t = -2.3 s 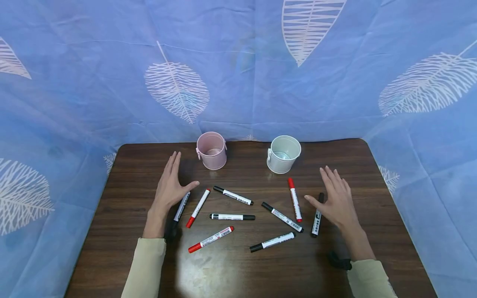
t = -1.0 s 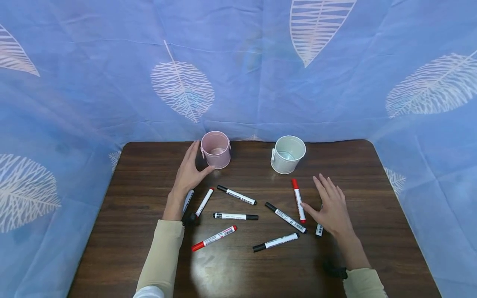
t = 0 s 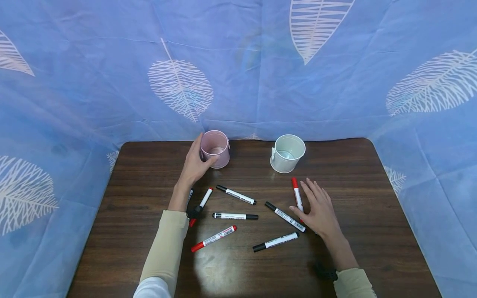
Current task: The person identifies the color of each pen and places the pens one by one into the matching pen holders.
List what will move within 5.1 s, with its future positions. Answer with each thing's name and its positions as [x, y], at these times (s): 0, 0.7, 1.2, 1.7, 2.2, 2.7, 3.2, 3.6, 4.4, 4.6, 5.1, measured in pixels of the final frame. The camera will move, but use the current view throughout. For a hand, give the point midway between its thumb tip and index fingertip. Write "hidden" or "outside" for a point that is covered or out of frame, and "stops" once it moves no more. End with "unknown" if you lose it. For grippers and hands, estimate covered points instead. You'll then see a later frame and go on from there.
white marker with red cap: [298, 199] [299, 197] [299, 195] [302, 191] [303, 186] [300, 172] [292, 164] [285, 158] [274, 153] [270, 150] [262, 148]
right hand: [301, 194] [303, 196] [304, 196] [308, 194] [311, 188] [308, 172] [299, 165] [293, 158] [281, 153] [277, 151] [269, 148]

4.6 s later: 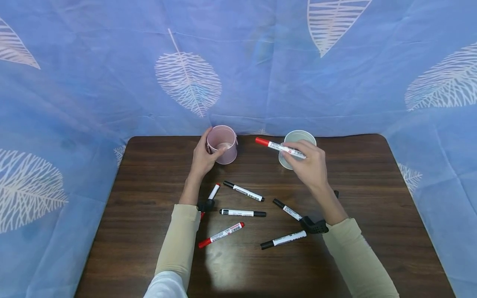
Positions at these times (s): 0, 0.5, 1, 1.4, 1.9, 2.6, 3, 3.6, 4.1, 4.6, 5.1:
white marker with red cap: [280, 147] [272, 145] [264, 141] [257, 141] [254, 138] [247, 136] [243, 135] [239, 135] [233, 136] [231, 137] [225, 143]
right hand: [288, 148] [279, 145] [271, 141] [264, 140] [261, 137] [253, 136] [250, 135] [246, 135] [240, 136] [238, 138] [236, 137]

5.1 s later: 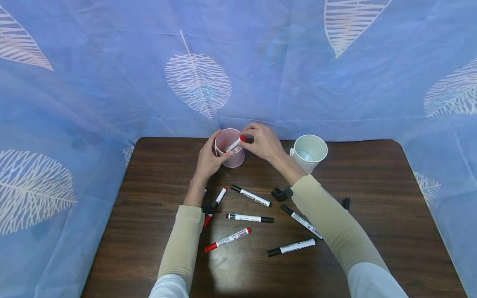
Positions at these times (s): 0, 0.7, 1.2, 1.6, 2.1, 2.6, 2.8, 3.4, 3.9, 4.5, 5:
right hand: [245, 140] [248, 139] [252, 143] [254, 149] [256, 157] [256, 167] [256, 171] [256, 181] [256, 192] [257, 201] [254, 211]

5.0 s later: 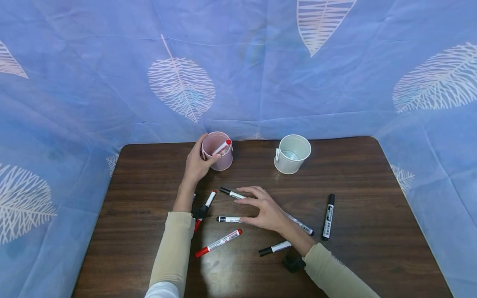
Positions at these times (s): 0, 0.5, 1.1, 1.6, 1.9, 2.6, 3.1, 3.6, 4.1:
white marker with red cap: [219, 243] [219, 243] [219, 243] [219, 243] [218, 243] [221, 240] [226, 233] [230, 224] [231, 219]
right hand: [242, 211] [240, 223] [239, 231] [240, 234] [239, 235] [241, 233] [247, 226] [250, 217] [253, 213]

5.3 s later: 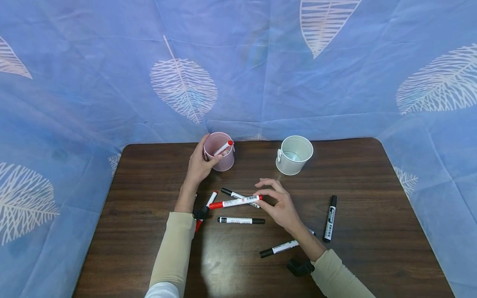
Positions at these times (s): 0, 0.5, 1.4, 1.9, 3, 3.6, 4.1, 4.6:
white marker with red cap: [236, 202] [236, 197] [236, 180] [239, 172] [237, 152] [234, 146] [232, 146] [230, 146]
right hand: [260, 199] [260, 194] [261, 179] [264, 170] [262, 152] [257, 145] [252, 145] [249, 143]

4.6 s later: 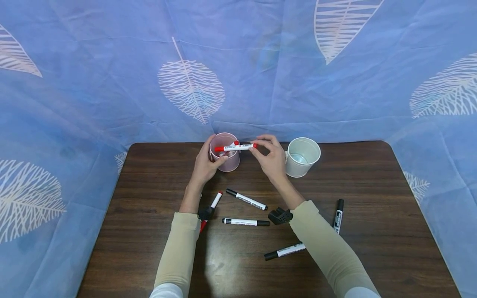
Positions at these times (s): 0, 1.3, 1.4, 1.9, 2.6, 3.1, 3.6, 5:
left hand: [227, 146] [221, 148] [221, 149] [217, 156] [211, 172] [211, 180] [212, 192] [211, 220]
right hand: [256, 145] [246, 145] [245, 145] [241, 144] [239, 144] [236, 145] stops

